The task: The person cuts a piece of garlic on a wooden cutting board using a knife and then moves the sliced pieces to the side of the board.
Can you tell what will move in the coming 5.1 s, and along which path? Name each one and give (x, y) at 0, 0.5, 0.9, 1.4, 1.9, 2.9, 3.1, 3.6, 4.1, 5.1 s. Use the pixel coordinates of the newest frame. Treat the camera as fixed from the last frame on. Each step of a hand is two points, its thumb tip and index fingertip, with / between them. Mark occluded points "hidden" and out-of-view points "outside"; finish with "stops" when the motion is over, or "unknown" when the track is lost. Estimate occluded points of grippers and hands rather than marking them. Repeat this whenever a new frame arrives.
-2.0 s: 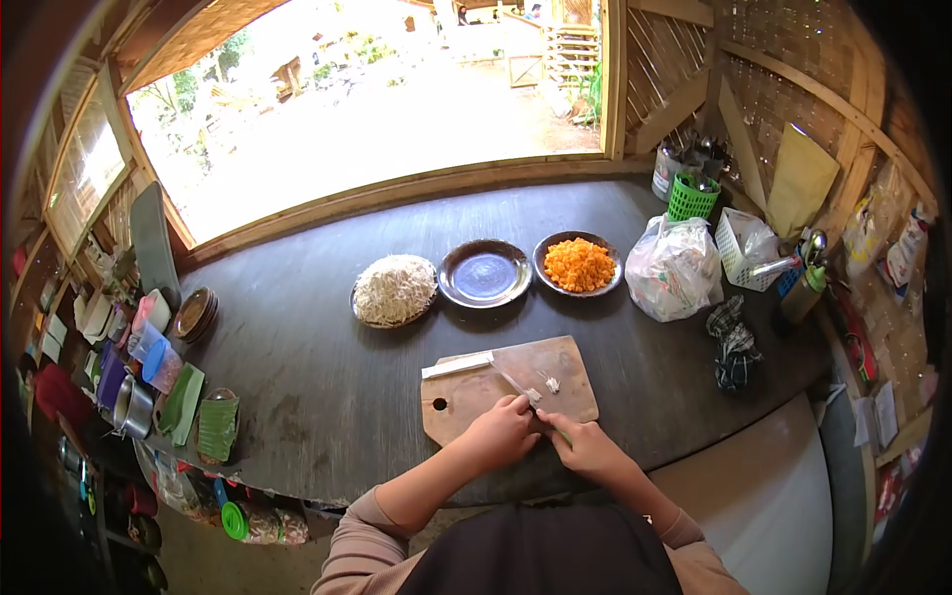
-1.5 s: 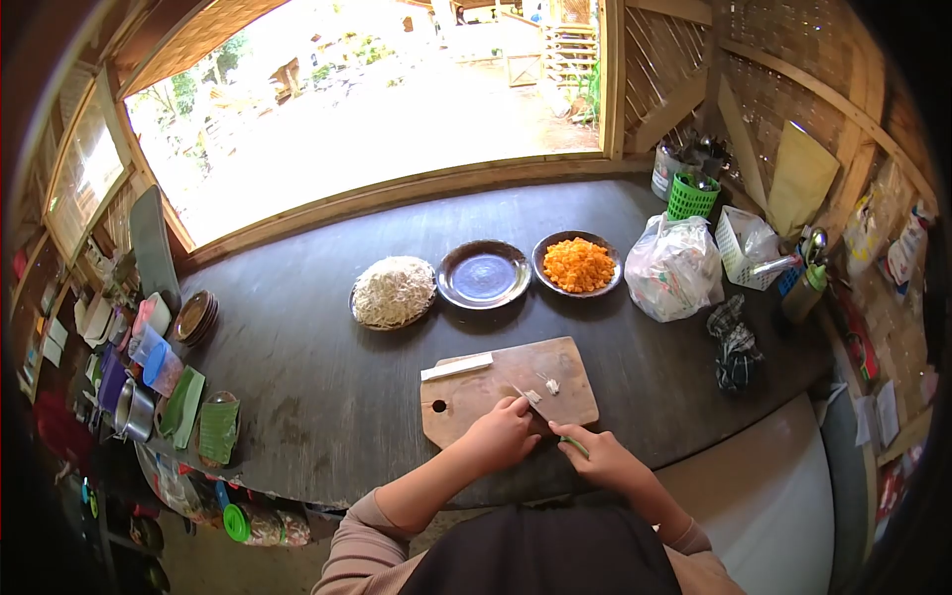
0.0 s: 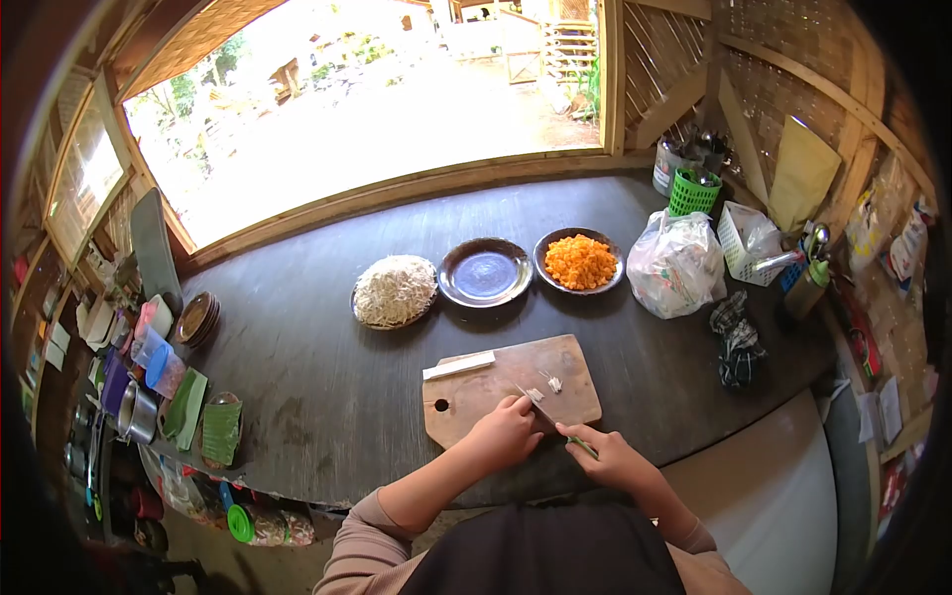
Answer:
right hand: (569, 444)/(560, 423) (563, 437)/(553, 416) (572, 448)/(563, 427) (564, 440)/(556, 419) (556, 434)/(547, 413) (562, 438)/(553, 417) (572, 448)/(564, 426) (553, 433)/(544, 414) (569, 447)/(561, 427) (568, 450)/(557, 429)

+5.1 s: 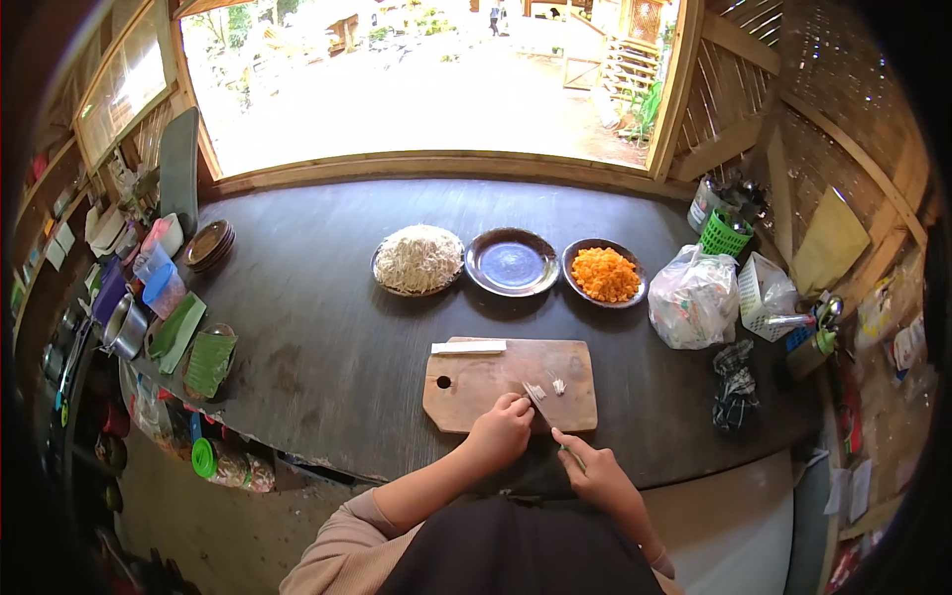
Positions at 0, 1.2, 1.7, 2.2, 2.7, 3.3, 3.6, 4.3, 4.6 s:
right hand: (562, 452)/(556, 429) (559, 448)/(553, 427) (549, 431)/(542, 410) (562, 451)/(555, 429) (551, 434)/(544, 412) (560, 450)/(553, 428) (549, 433)/(542, 410) (558, 443)/(550, 421) (557, 439)/(550, 415)

